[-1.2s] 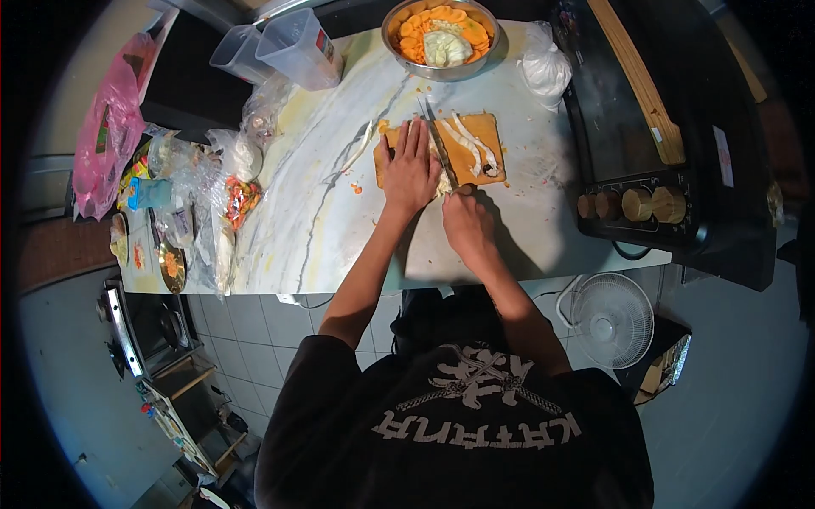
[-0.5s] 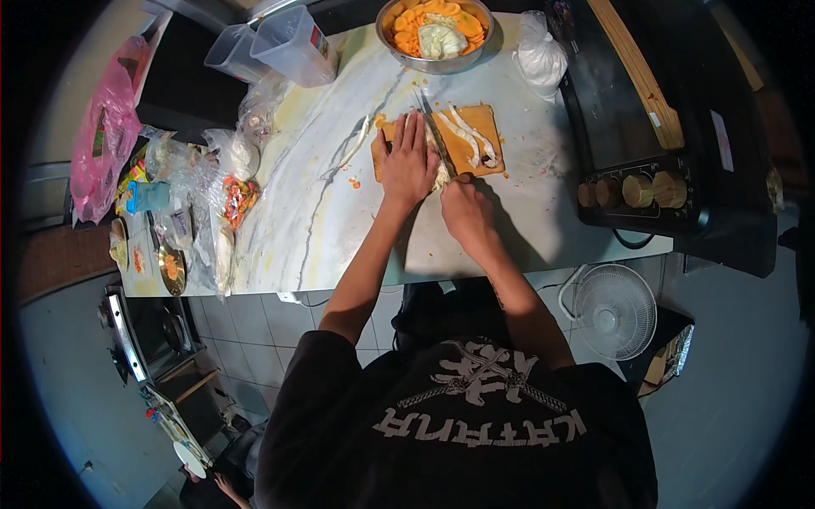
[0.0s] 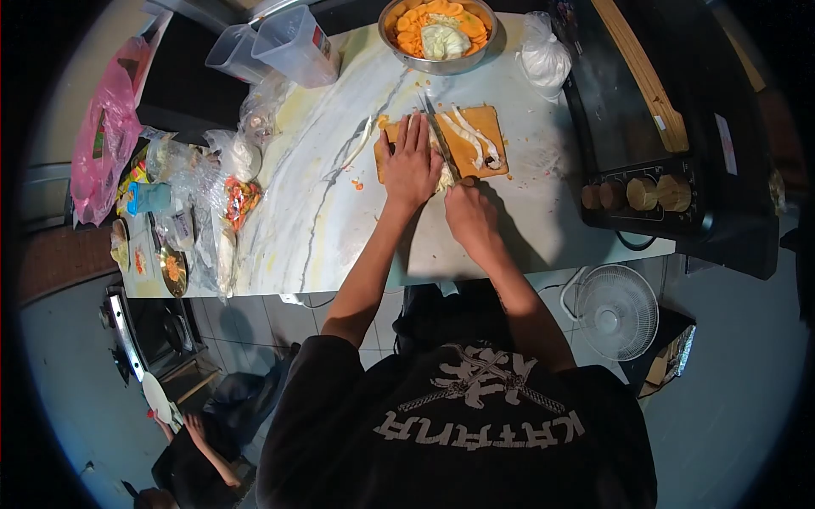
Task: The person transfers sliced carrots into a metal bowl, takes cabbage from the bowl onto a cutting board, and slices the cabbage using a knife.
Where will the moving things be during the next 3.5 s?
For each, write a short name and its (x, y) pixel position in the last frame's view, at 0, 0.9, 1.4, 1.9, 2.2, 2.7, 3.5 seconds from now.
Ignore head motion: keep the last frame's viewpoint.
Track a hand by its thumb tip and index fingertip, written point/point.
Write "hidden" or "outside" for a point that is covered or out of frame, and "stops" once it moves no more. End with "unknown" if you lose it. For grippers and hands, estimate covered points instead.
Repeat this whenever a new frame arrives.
kitchen knife: (441, 140) (448, 159) (449, 159) (445, 146) (439, 132) (445, 150) (446, 153)
right hand: (447, 192)/(459, 196) (454, 210)/(468, 213) (453, 206)/(467, 211) (448, 196)/(460, 200) (446, 183)/(452, 184) (451, 205)/(463, 209) (454, 203)/(468, 207)

